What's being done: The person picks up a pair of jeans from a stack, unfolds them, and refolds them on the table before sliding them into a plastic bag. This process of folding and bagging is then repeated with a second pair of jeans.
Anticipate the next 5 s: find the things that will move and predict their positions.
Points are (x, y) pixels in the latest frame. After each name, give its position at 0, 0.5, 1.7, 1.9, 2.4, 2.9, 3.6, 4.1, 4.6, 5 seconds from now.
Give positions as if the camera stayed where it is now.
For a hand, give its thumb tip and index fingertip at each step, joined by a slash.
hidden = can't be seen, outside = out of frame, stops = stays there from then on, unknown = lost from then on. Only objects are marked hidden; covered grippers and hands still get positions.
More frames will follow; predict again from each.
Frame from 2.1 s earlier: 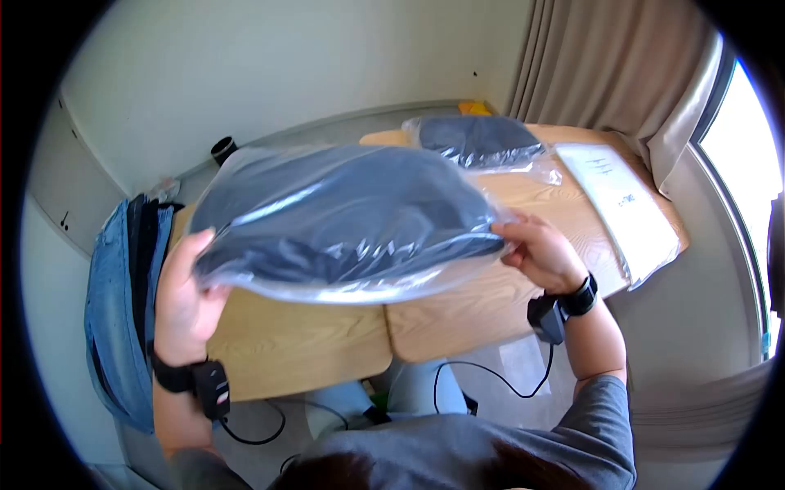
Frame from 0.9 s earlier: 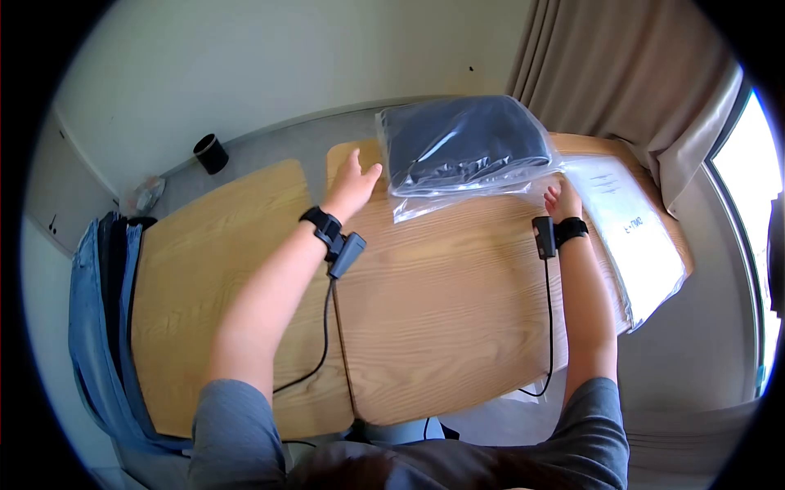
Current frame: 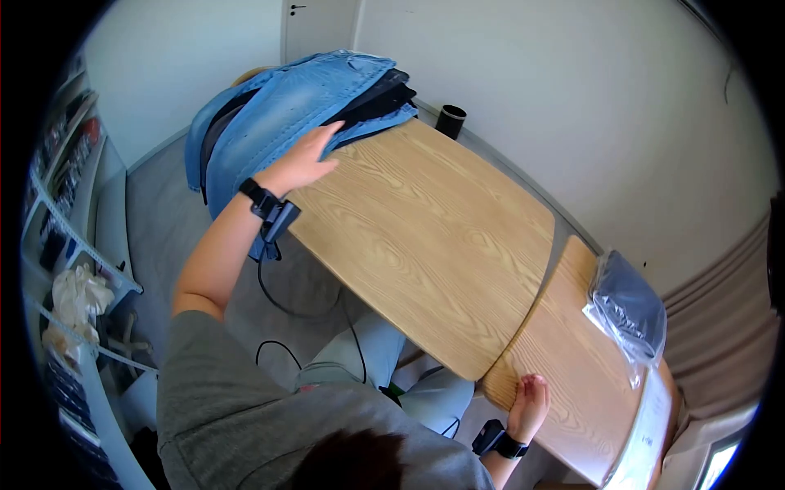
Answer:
blue jeans with striped waistband lining: (282, 120) (280, 122) (315, 179) (318, 185) (315, 180) (307, 185) (234, 209) (264, 240) (288, 249) (296, 274)
left hand: (336, 157)/(340, 119) (261, 166)/(256, 144) (392, 301)/(376, 300) (375, 317)/(386, 300) (260, 135)/(243, 113) (259, 124)/(258, 120) (151, 195)/(161, 158) (147, 205)/(157, 184) (172, 236)/(179, 204) (206, 234)/(207, 216)
right hand: (538, 376)/(535, 375) (504, 348)/(501, 346) (414, 333)/(418, 322) (384, 320)/(401, 295) (367, 316)/(374, 298) (377, 297)/(375, 281) (313, 269)/(344, 248) (386, 207)/(377, 205) (374, 134)/(358, 160) (313, 147)/(302, 171)

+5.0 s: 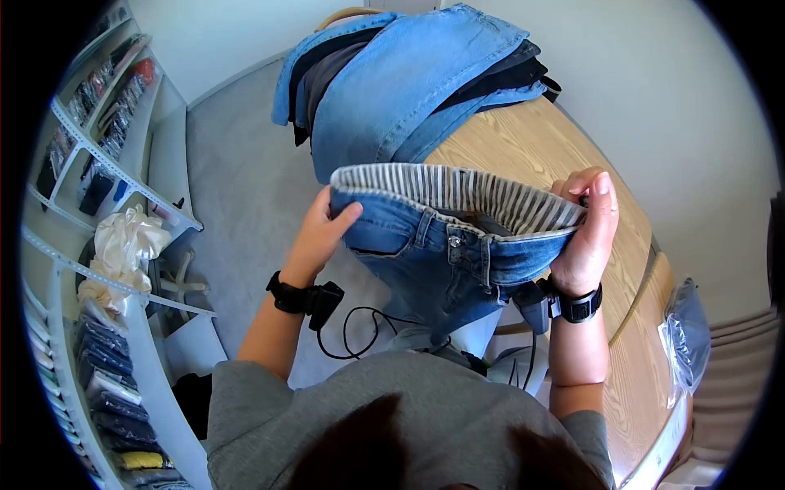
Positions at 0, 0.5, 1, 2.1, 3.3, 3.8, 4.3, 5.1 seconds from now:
blue jeans with striped waistband lining: (442, 251) (384, 240) (425, 193) (418, 176) (304, 194) (403, 264) (671, 351) (603, 322)
left hand: (358, 201)/(351, 175) (244, 182)/(257, 174) (387, 170)/(376, 162) (427, 233)/(437, 179) (159, 135)/(141, 115) unknown
right hand: (603, 174)/(574, 188) (535, 208)/(530, 161) (465, 152)/(455, 156) (447, 189)/(447, 169) (429, 261)/(434, 244) (512, 276)/(510, 264) (698, 428)/(702, 421) (651, 421)/(642, 429)

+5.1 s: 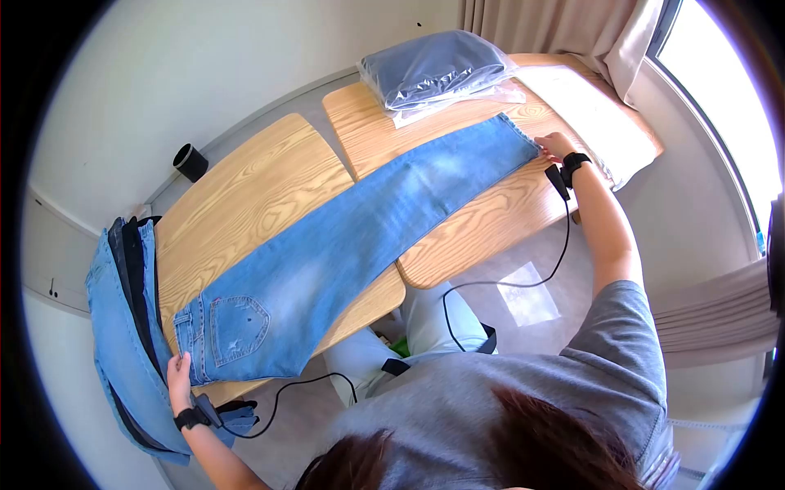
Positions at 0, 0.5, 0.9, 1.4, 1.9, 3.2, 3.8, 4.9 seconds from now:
blue jeans with striped waistband lining: (350, 239) (325, 264) (362, 273) (319, 290) (312, 297) (296, 283) (296, 284) (368, 259)
left hand: (185, 351)/(180, 349) (178, 352)/(176, 357) (192, 336)/(180, 333) (325, 372)/(303, 337) (272, 377)/(239, 343) (242, 338)/(242, 346) (243, 351)/(235, 346) (317, 314)/(301, 288)
right hand: (531, 135)/(539, 147) (540, 127)/(542, 128) (581, 156)/(588, 147) (354, 355)/(318, 344) (350, 339)/(319, 335) (303, 299)/(309, 286) (293, 299)/(311, 296) (448, 229)/(454, 229)

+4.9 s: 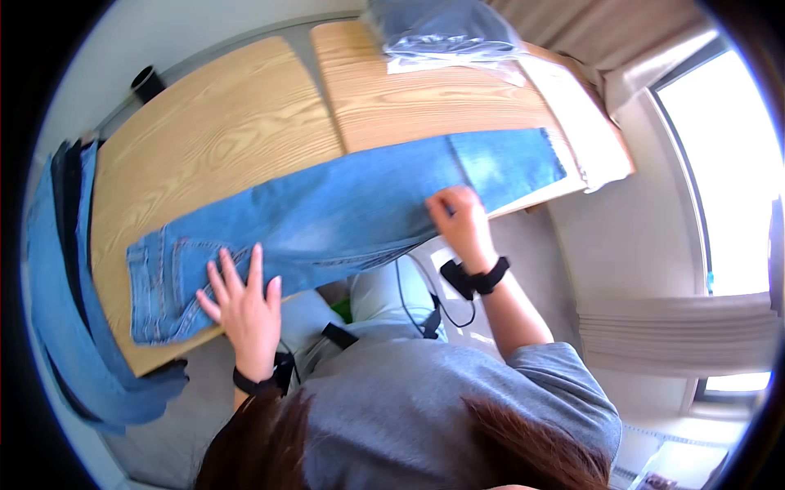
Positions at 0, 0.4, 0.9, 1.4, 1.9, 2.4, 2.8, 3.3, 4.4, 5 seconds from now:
blue jeans with striped waistband lining: (337, 218) (364, 205) (353, 202) (331, 215) (272, 244) (284, 234) (283, 237) (262, 243) (290, 232) (288, 235)
right hand: (435, 198)/(441, 200) (544, 167)/(555, 172) (559, 145)/(553, 153) (570, 121)/(562, 118) (330, 251)/(312, 224) (436, 201)/(430, 169) (416, 202)/(409, 172) (300, 272)/(281, 254) (431, 128)/(437, 131) (445, 204)/(442, 175)

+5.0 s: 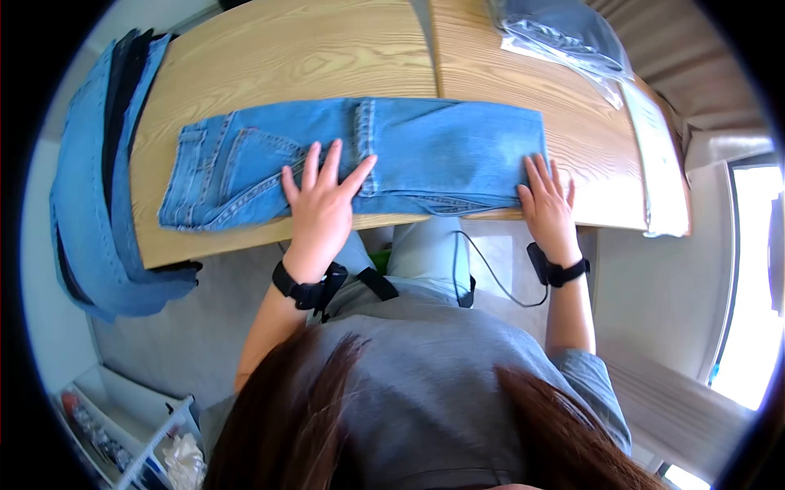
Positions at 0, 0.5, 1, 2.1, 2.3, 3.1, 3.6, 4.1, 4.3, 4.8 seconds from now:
blue jeans with striped waistband lining: (362, 157) (338, 158) (326, 155) (455, 144) (439, 149) (471, 140) (450, 149) (455, 147) stops
left hand: (336, 186)/(372, 153) (260, 196)/(262, 172) (172, 216)/(186, 209) (386, 200)/(380, 140) (384, 197)/(353, 143) (412, 232)/(423, 192) (400, 228)/(413, 189) (472, 209)/(479, 174) (474, 201)/(473, 155) (459, 167)/(453, 152)
right hand: (524, 185)/(530, 157) (370, 193)/(360, 162) (338, 211)/(331, 176) (376, 228)/(377, 220) (515, 158)/(532, 145) (600, 110)/(584, 101) (544, 154)/(543, 163) (544, 159)/(543, 141) (555, 147)/(542, 135) (564, 111)/(551, 92)

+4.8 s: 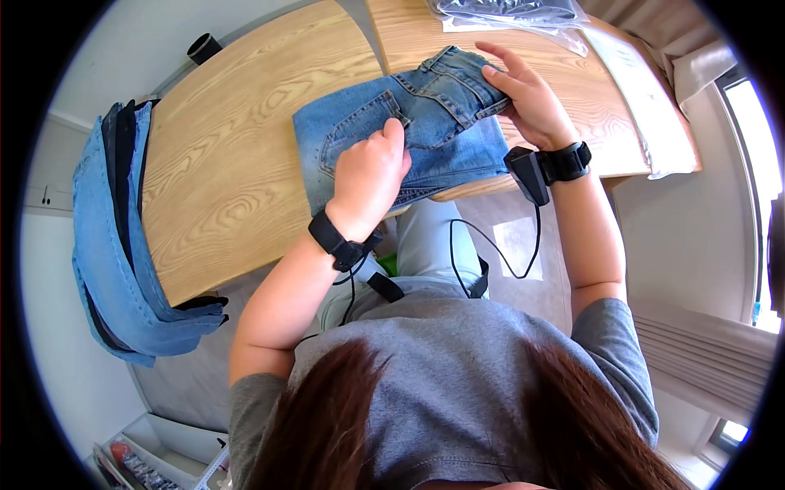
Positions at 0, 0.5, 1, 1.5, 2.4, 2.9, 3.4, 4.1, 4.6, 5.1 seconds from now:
left hand: (406, 152)/(393, 140) (402, 155)/(396, 143) (401, 154)/(398, 145) (406, 150)/(402, 114) (383, 159)/(390, 131) (383, 158)/(387, 134) (378, 158)/(382, 129) (375, 207)/(384, 152) (326, 203)/(327, 164) (339, 208)/(337, 171)
right hand: (487, 65)/(474, 52) (449, 153)/(423, 100) (448, 152)/(422, 105) (444, 123)/(427, 106) (507, 128)/(483, 96) (453, 159)/(432, 116) (455, 135)/(433, 107) (463, 142)/(470, 107) (580, 102)/(587, 89) (642, 131)/(646, 129)

